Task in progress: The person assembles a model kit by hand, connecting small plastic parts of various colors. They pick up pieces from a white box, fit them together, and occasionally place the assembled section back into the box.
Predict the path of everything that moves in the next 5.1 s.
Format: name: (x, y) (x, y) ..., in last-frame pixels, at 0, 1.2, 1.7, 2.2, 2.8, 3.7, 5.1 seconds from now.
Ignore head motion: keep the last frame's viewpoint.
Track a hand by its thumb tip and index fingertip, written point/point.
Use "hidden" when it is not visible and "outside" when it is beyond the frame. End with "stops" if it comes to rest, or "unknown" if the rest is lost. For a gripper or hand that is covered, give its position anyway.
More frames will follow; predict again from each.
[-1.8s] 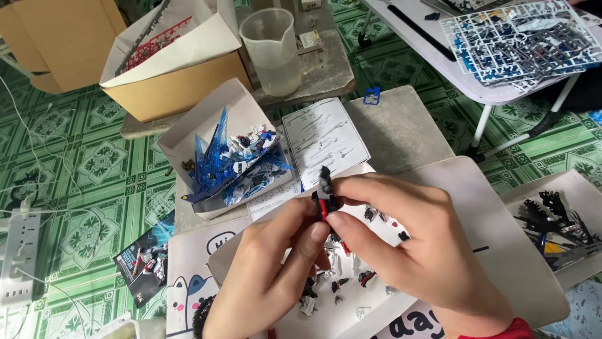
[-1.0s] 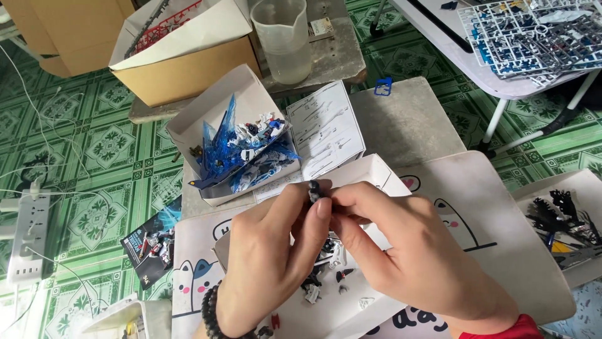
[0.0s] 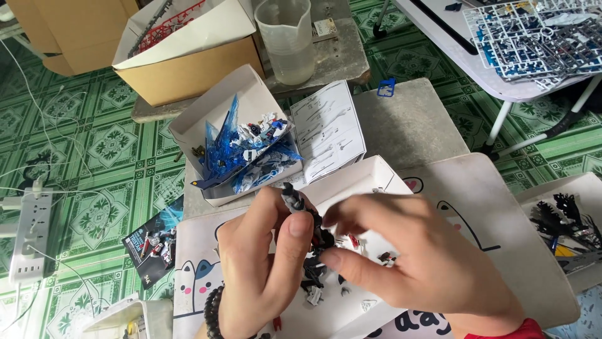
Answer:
black and red model section: (310, 224) (338, 214) (345, 222) (350, 228) (367, 239) (357, 250) (349, 220)
left hand: (298, 217)/(296, 232) (345, 235)/(337, 190) (354, 240)/(340, 204) (350, 237)/(342, 212) (353, 239)/(354, 222) (354, 252)/(371, 236) (343, 228)/(339, 198)
right hand: (329, 255)/(331, 235) (372, 209)/(357, 200) (373, 225)/(350, 202) (366, 242)/(347, 211) (384, 242)/(366, 226) (350, 267)/(376, 242) (366, 223)/(348, 199)

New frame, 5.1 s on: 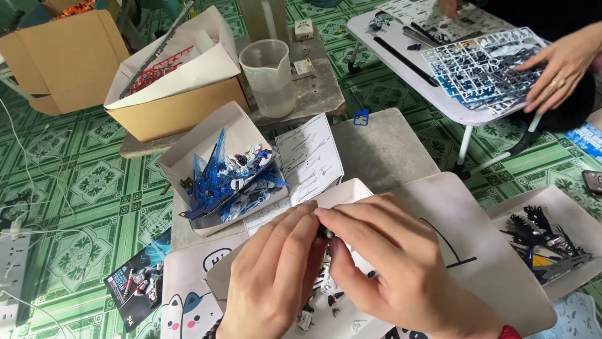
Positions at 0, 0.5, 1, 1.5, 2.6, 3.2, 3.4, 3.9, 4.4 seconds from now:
black and red model section: (325, 233) (339, 232) (307, 218) (309, 206) (326, 235) (326, 242) (336, 232) (340, 230) (341, 230)
gray model joint piece: hidden hidden hidden (335, 210) hidden (369, 247) (379, 237) (380, 228) (367, 234)
left hand: (320, 241)/(315, 215) (331, 244)/(326, 224) (308, 224)/(306, 201) (295, 222)/(301, 195) (307, 241)/(302, 228) (315, 252)/(297, 266) (311, 255)/(300, 259) (314, 248)/(310, 240) (317, 238)/(316, 240)
right hand: (339, 234)/(322, 214) (351, 231)/(331, 216) (353, 210)/(334, 212) (332, 218)/(323, 198) (331, 243)/(326, 222) (327, 252)/(325, 232) (339, 244)/(333, 223) (344, 237)/(336, 226) (328, 237)/(328, 228)

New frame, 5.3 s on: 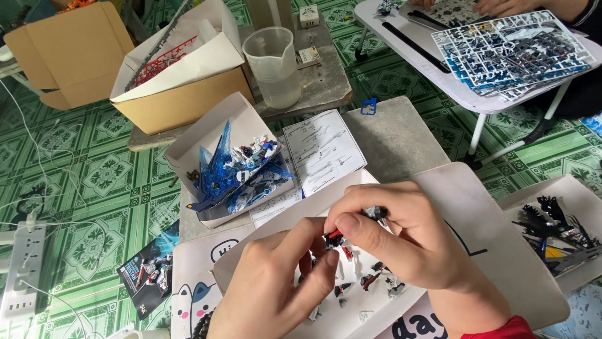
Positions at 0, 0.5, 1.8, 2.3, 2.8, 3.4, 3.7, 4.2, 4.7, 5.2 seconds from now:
black and red model section: (337, 234) (330, 217) (314, 220) (316, 216) (318, 220) (313, 226) (311, 226) (309, 205) (311, 200) (314, 200)
gray model joint piece: (373, 214) (364, 195) (328, 223) (330, 215) hidden hidden hidden (325, 191) (325, 189) (323, 182)
left hand: (331, 257)/(331, 242) (321, 243)/(319, 232) (309, 232)/(328, 212) (309, 229)/(322, 207) (308, 230)/(324, 212) (322, 234)/(327, 228) (320, 231)/(327, 226) (309, 214)/(316, 202) (312, 210)/(316, 196) (320, 212)/(313, 196)
right hand: (342, 220)/(329, 229) (349, 198)/(348, 205) (337, 225)/(356, 236) (334, 215)/(362, 224) (334, 217)/(354, 226) (329, 222)/(356, 233) (330, 220)/(358, 233) (403, 284)/(414, 290) (426, 314)/(431, 315) outside

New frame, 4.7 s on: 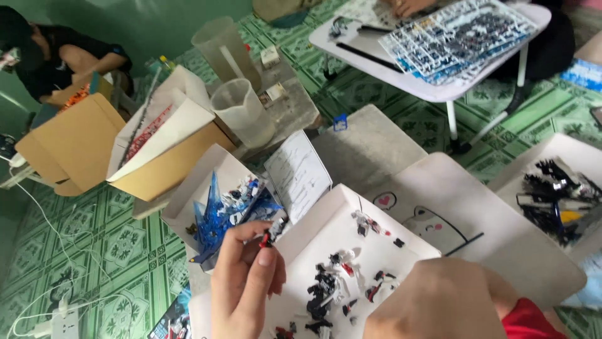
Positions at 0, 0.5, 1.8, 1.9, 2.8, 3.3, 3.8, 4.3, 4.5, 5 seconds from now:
black and red model section: (266, 240) (269, 240) (312, 243) (317, 247) (416, 293) (371, 288) (336, 259) (327, 312) (323, 318) (314, 292)
gray model joint piece: (277, 226) (273, 220) (341, 237) (341, 238) (435, 281) (382, 272) (348, 241) hidden hidden hidden
left hand: (266, 250)/(273, 234) (273, 250)/(269, 235) outside unknown
right hand: (432, 318)/(438, 317) outside (326, 249)/(336, 239) (329, 252)/(345, 245) (428, 299)/(435, 287) (385, 284)/(373, 282) (354, 258)/(338, 253) (339, 310)/(333, 295) (330, 308)/(325, 299) (329, 289)/(313, 280)

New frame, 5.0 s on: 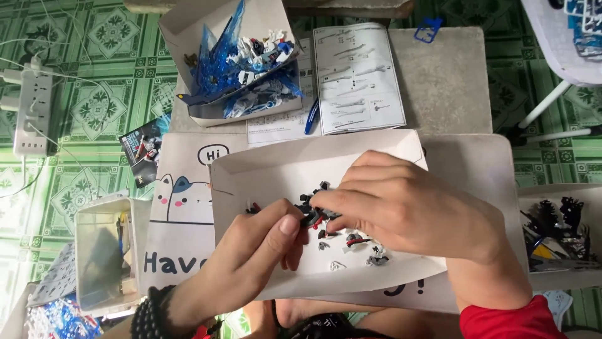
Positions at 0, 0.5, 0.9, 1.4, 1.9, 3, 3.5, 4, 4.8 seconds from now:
black and red model section: (311, 218) (307, 215) (292, 205) (272, 183) (286, 221) (272, 223) (265, 220) (263, 223) (299, 241)
gray model joint piece: hidden (337, 208) (317, 203) (345, 291) (323, 225) (294, 223) (297, 219) (298, 221) hidden
left hand: (294, 225)/(293, 254) (306, 231)/(295, 235) (294, 216)/(268, 237) (274, 201)/(259, 223) (284, 228)/(300, 213) (283, 231)/(293, 218) (280, 223)/(291, 218) (280, 219)/(295, 223) (280, 229)/(296, 247)
right hand: (329, 223)/(319, 206) (333, 220)/(364, 219) (319, 212)/(350, 211) (343, 265)/(337, 278) (325, 238)/(316, 231) (299, 237)/(313, 229) (303, 239)/(299, 218) (299, 235)/(292, 216) (311, 247)/(300, 231)

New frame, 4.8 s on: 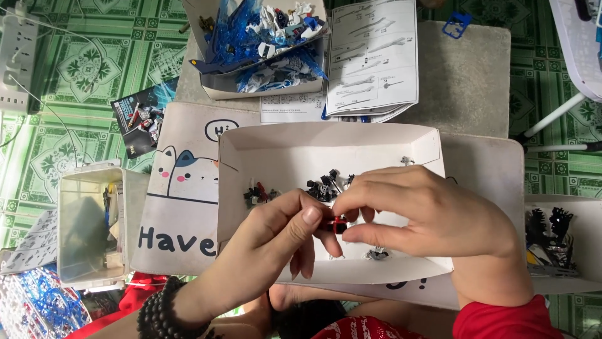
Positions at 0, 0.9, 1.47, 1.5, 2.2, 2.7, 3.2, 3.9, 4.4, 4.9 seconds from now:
black and red model section: (334, 224) hidden hidden hidden hidden hidden (341, 178) (338, 201) (337, 206) (345, 223)
left hand: (316, 210)/(327, 231) (337, 244)/(350, 235) (412, 248)/(416, 234) (410, 246)/(417, 232) (384, 208)/(391, 205) (362, 180)/(362, 178) (329, 184)/(341, 182) (335, 213)/(335, 207) (350, 228)/(329, 221) (354, 253)/(345, 226)
right hand: (347, 232)/(338, 214) (380, 164)/(381, 170) (401, 163)/(402, 170) (401, 163)/(402, 169) (409, 172)/(410, 176) (369, 185)/(374, 184) (355, 165)/(351, 173) (358, 199)/(330, 183) (363, 205)/(346, 188) (358, 224)/(355, 212)

